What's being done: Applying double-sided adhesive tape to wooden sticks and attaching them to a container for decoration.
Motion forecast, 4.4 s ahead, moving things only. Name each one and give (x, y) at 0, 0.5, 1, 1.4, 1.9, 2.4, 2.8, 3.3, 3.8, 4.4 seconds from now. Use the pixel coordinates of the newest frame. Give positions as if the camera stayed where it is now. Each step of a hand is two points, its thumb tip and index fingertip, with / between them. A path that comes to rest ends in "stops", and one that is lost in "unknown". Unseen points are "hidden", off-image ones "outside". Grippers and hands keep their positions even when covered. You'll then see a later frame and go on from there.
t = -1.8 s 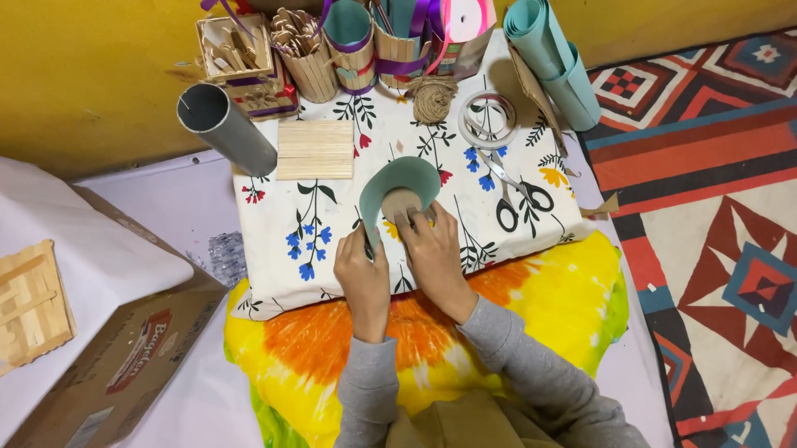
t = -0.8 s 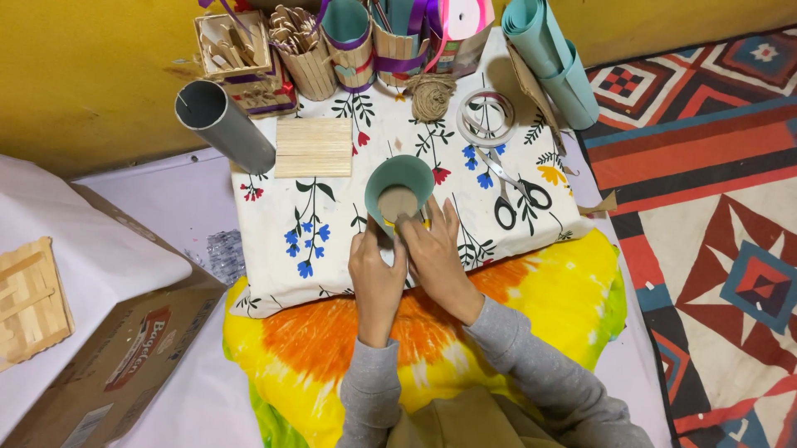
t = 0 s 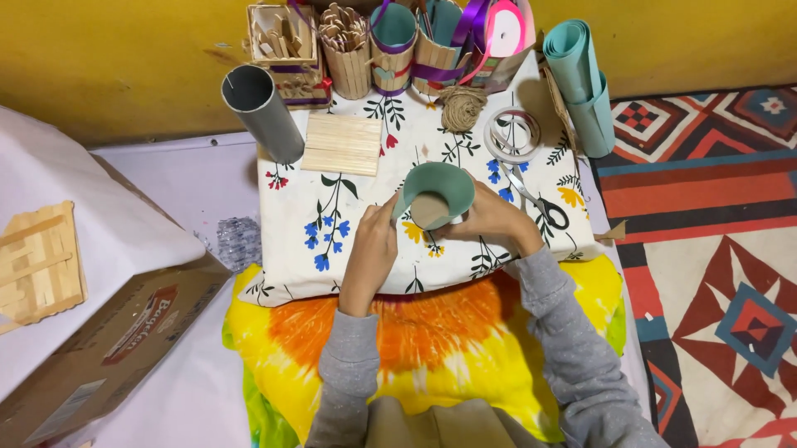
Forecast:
left hand: (392, 220)/(398, 192) (402, 223)/(398, 196) (401, 229)/(393, 197) (402, 233)/(390, 199) (402, 233)/(386, 197) (403, 232)/(385, 194) (407, 232)/(385, 194) (409, 233)/(383, 194) (418, 250)/(387, 204) (409, 234)/(409, 186)
right hand: (436, 237)/(425, 178) (436, 239)/(430, 188) (432, 236)/(430, 189) (430, 239)/(432, 191) (424, 239)/(431, 189) (417, 238)/(434, 200) (414, 230)/(440, 206) (415, 232)/(442, 203) (419, 232)/(453, 189) (424, 232)/(440, 186)

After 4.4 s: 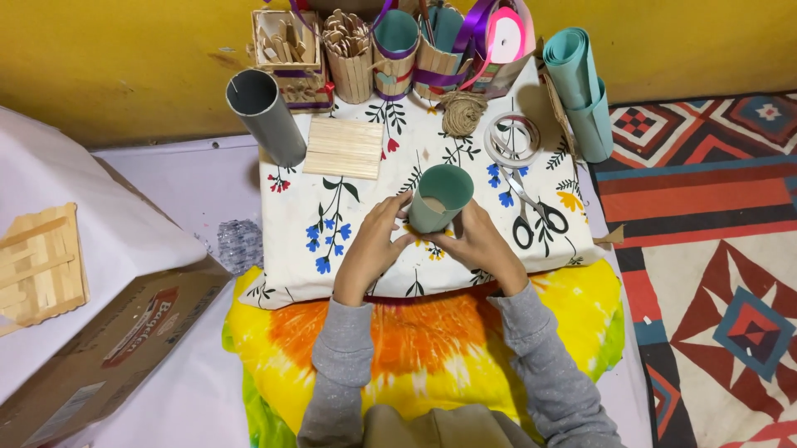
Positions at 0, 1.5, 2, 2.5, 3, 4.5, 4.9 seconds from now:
green paper cylinder with cardboard base: (440, 198) (438, 205) (442, 208) (434, 210) (429, 217) (430, 211) (424, 218)
gray tube: (267, 118) (267, 118) (267, 118) (265, 125) (409, 150) (482, 185) (445, 185)
left hand: (410, 240)/(409, 192) (428, 259)/(419, 199) (425, 251)/(377, 173) (305, 151)/(255, 139) (397, 193)/(368, 125) (469, 230)/(449, 180) (445, 250)/(419, 185)
right hand: (424, 238)/(439, 192) (440, 249)/(446, 191) (438, 251)/(441, 195) (436, 257)/(442, 193) (442, 223)/(514, 112) (473, 216)/(525, 105) (439, 220)/(450, 134)

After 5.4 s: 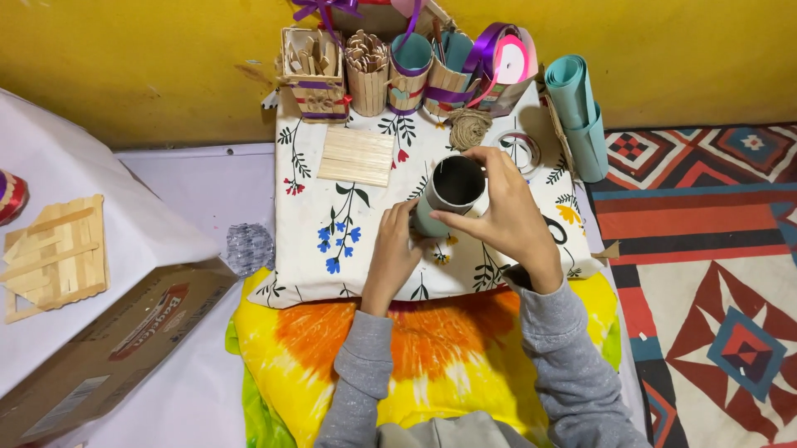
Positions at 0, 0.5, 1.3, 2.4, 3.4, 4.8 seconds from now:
green paper cylinder with cardboard base: (431, 218) (434, 218) (439, 211) (434, 204) (441, 182) (427, 137)
gray tube: (453, 188) (453, 188) (459, 182) (443, 179) (463, 159) (438, 104)
left hand: (436, 243)/(419, 201) (449, 236)/(423, 196) (445, 238)/(422, 197) (436, 232)/(411, 186) (440, 245)/(403, 195) (452, 261)/(408, 201)
right hand: (436, 213)/(465, 155) (434, 206)/(468, 162) (486, 192)/(473, 168) (437, 238)/(439, 194) (426, 217)/(436, 175) (423, 176)/(438, 120)

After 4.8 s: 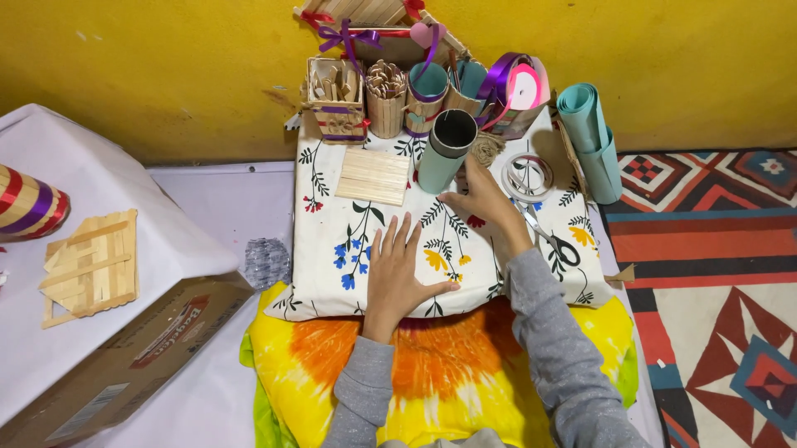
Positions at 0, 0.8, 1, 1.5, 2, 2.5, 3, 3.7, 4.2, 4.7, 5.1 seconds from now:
left hand: (464, 285)/(421, 225) (456, 287)/(425, 235) (454, 287)/(425, 238) (452, 280)/(426, 241) (421, 273)/(416, 246) (378, 95)/(371, 80) (376, 91)/(371, 76) (375, 81)/(371, 75) (377, 66)/(374, 60) (383, 94)/(369, 59) (385, 95)/(379, 64)
right hand: (436, 200)/(452, 147) (388, 109)/(381, 111) (394, 79)/(384, 62) (390, 81)/(384, 65) (388, 90)/(377, 65) (390, 96)/(383, 67) (390, 87)/(385, 70) (387, 86)/(388, 66) (388, 78)/(382, 59) (385, 70)/(382, 56) (395, 55)/(386, 39)

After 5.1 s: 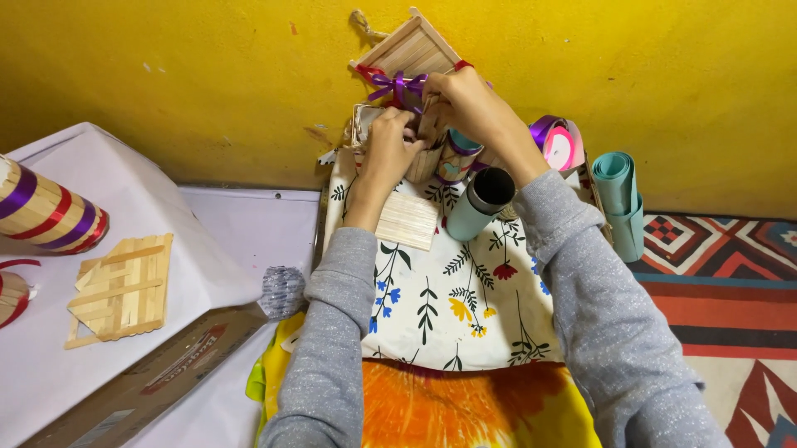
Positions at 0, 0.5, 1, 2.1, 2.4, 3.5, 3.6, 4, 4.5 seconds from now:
bunch of wooden sticks: (432, 119) (433, 117) (426, 126) (432, 118) (439, 117) (403, 246) (394, 261) (393, 267) (389, 275)
left hand: (421, 146)/(418, 117) (417, 144)/(416, 116) (411, 135)/(415, 127) (410, 145)/(408, 120) (424, 132)/(425, 119) (385, 244)/(391, 240) (377, 260)/(382, 256) (391, 285)/(381, 253) (382, 293)/(375, 275)
right hand: (436, 113)/(430, 98) (429, 112)/(429, 99) (431, 133)/(427, 121) (443, 104)/(439, 100) (453, 100)/(447, 98) (407, 226)/(404, 204) (394, 247)/(391, 219) (379, 250)/(388, 228) (389, 263)/(402, 243)

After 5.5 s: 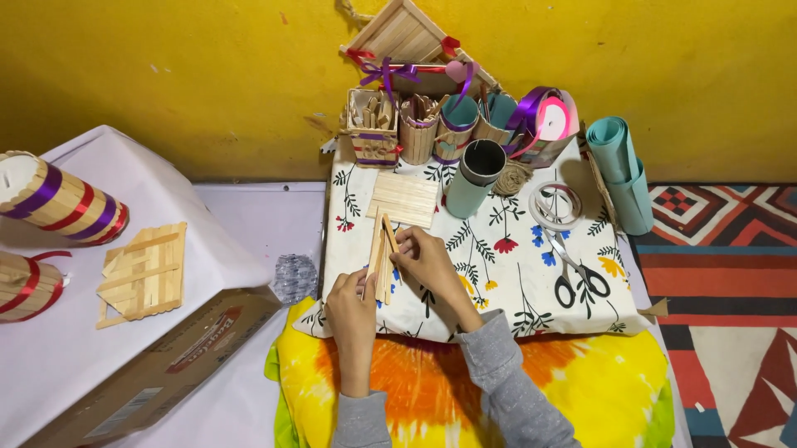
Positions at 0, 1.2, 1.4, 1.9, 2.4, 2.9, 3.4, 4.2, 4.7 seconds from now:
bunch of wooden sticks: (380, 258) (395, 252) stops
single wooden stick: hidden (466, 260) (457, 262) (423, 268) (386, 269) (463, 272) (480, 259) (482, 271) (471, 274)
left hand: (373, 276)/(366, 272) (461, 287)/(452, 272) (455, 285)/(451, 274) (426, 285)/(423, 276) (390, 286)/(384, 276) (465, 290)/(461, 280) (485, 287)/(471, 264) (472, 287)/(472, 272) (463, 279)/(463, 272)
right hand: (391, 259)/(397, 241) (463, 273)/(468, 260) (456, 272)/(456, 263) (426, 253)/(413, 256) (401, 270)/(405, 262) (468, 263)/(471, 234) (483, 252)/(479, 231) (497, 259)/(506, 252) (480, 276)/(483, 273)

